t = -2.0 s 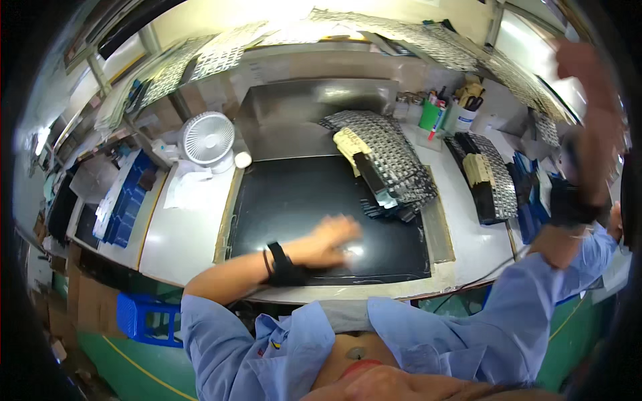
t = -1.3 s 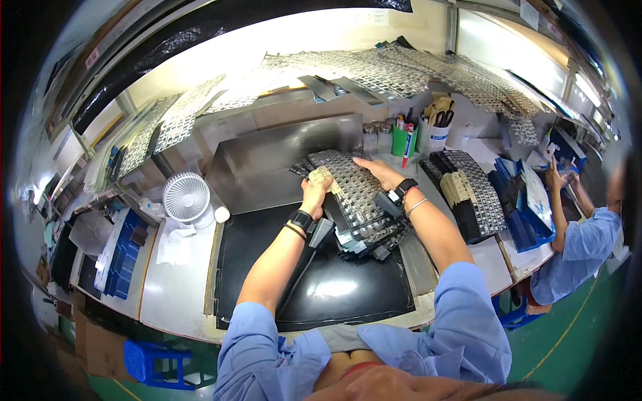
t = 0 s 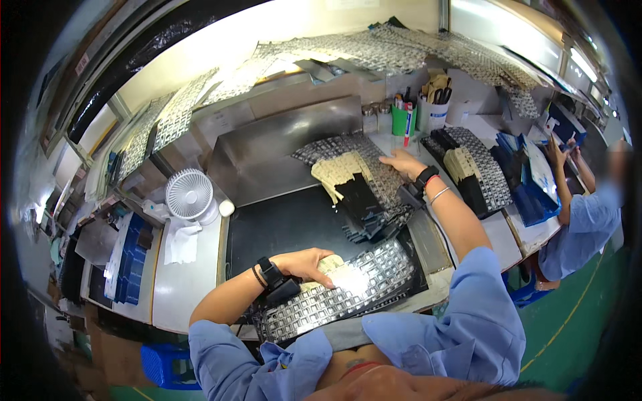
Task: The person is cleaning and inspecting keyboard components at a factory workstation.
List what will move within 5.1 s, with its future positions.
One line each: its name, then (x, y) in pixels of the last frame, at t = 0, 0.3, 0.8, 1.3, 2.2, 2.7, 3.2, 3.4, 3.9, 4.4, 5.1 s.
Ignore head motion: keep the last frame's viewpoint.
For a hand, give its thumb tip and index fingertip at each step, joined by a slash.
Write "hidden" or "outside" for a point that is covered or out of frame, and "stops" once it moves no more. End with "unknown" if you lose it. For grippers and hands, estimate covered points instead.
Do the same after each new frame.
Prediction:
stack of keyboard membrane sheets: (363, 180) (356, 182) (360, 180) (345, 168) (241, 203) (224, 238) (228, 252) (229, 247) (302, 300) (273, 254) (316, 285)
left hand: (331, 283)/(336, 267) (329, 175)/(328, 186) (344, 166)/(335, 168) (338, 160)/(321, 150) (246, 214)/(243, 182) (212, 291)/(168, 247) (232, 288)/(171, 272) (226, 274)/(204, 254) (270, 314)/(255, 303) (217, 266)/(205, 251) (255, 303)/(227, 284)
right hand: (377, 158)/(389, 158) (362, 160)/(372, 155) (362, 148)/(362, 152) (354, 142)/(346, 149) (294, 196)/(255, 150) (292, 222)/(284, 206) (286, 242)/(266, 215) (279, 241)/(268, 216) (347, 294)/(339, 277) (326, 231)/(322, 221) (341, 249)/(330, 230)

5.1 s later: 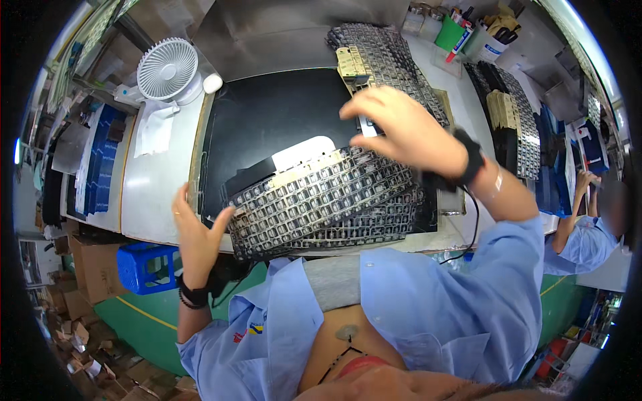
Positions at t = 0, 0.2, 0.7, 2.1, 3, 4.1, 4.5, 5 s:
stack of keyboard membrane sheets: (316, 196) (334, 196) (329, 202) (323, 192) stops
stack of keyboard membrane sheets: (386, 72) (386, 72) (386, 72) (359, 51) (299, 60) (286, 82) (290, 84) (253, 75)
left hand: (233, 208)/(200, 183) (319, 181)/(314, 137) (367, 165)/(371, 120) (331, 15)/(332, 16) (251, 83)/(248, 23) (256, 106)/(219, 67) (240, 107)/(234, 66) (199, 111)/(185, 85)
right hand: (357, 156)/(348, 128) (358, 249)/(349, 241) (387, 226)/(383, 208) (376, 23)/(372, 19) (350, 63)/(348, 49) (330, 94)/(332, 56) (337, 92)/(334, 59) (327, 82)/(319, 49)

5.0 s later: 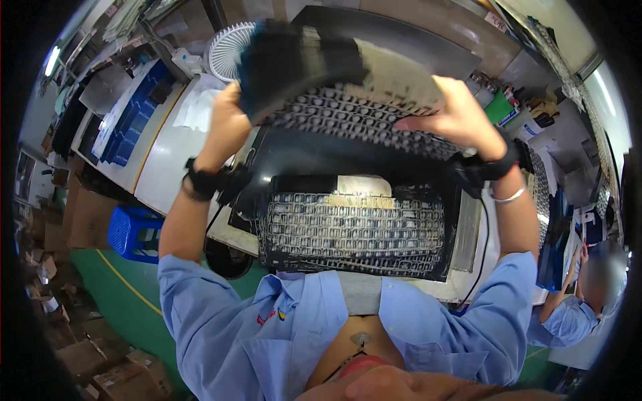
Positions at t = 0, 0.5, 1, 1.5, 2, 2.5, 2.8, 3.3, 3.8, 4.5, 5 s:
stack of keyboard membrane sheets: (341, 98) (341, 213) (349, 215) (346, 176) (355, 180) stops
white wiping cloth: (197, 104) (197, 104) (197, 104) (197, 104) (214, 95) (338, 69) (413, 90) (445, 148) (453, 108) (463, 208) (358, 124)
left hand: (278, 110)/(269, 78) (327, 269)/(334, 240) (347, 269)/(366, 244) (340, 231)/(366, 196) (198, 118)/(182, 106) (316, 108)/(318, 74) (340, 215)/(365, 191) (334, 209)/(358, 189) (335, 205)/(357, 185) unknown
right hand: (403, 129)/(402, 96) (379, 229)/(354, 198) (379, 208)/(358, 172) (377, 161)/(360, 142) (389, 118)/(376, 93) (335, 44)/(315, 41) (405, 90)/(400, 82) (440, 168)/(424, 169) (457, 120)/(448, 96) (476, 198)/(464, 197) (386, 141)/(366, 134)

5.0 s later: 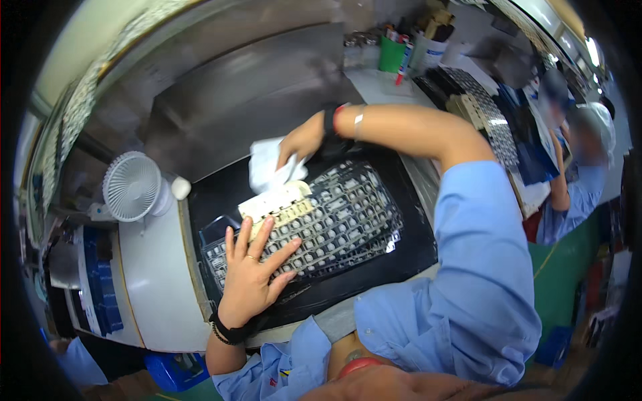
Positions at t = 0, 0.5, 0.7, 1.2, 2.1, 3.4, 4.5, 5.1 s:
white wiping cloth: (271, 165) (493, 306) (430, 160) (361, 86) (361, 86) (361, 86) hidden hidden
left hand: (289, 275)/(295, 245) (286, 277)/(283, 244) (271, 304)/(251, 267) (225, 334)/(195, 327) (149, 285)/(133, 282) (177, 332)/(161, 336) (308, 389)/(300, 387) outside
right hand: (302, 167)/(281, 173) (471, 283)/(462, 285) (471, 166)/(461, 159) (443, 258)/(434, 235) (445, 253)/(437, 227) (447, 252)/(442, 228) (297, 262)/(282, 251) (254, 365)/(248, 357)

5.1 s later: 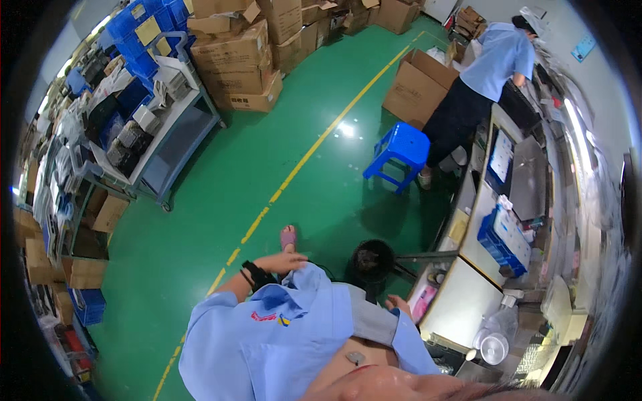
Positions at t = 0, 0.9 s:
left hand: (304, 265)/(307, 259) (314, 106)/(312, 110)
right hand: (385, 304)/(388, 299) (366, 109)/(362, 110)

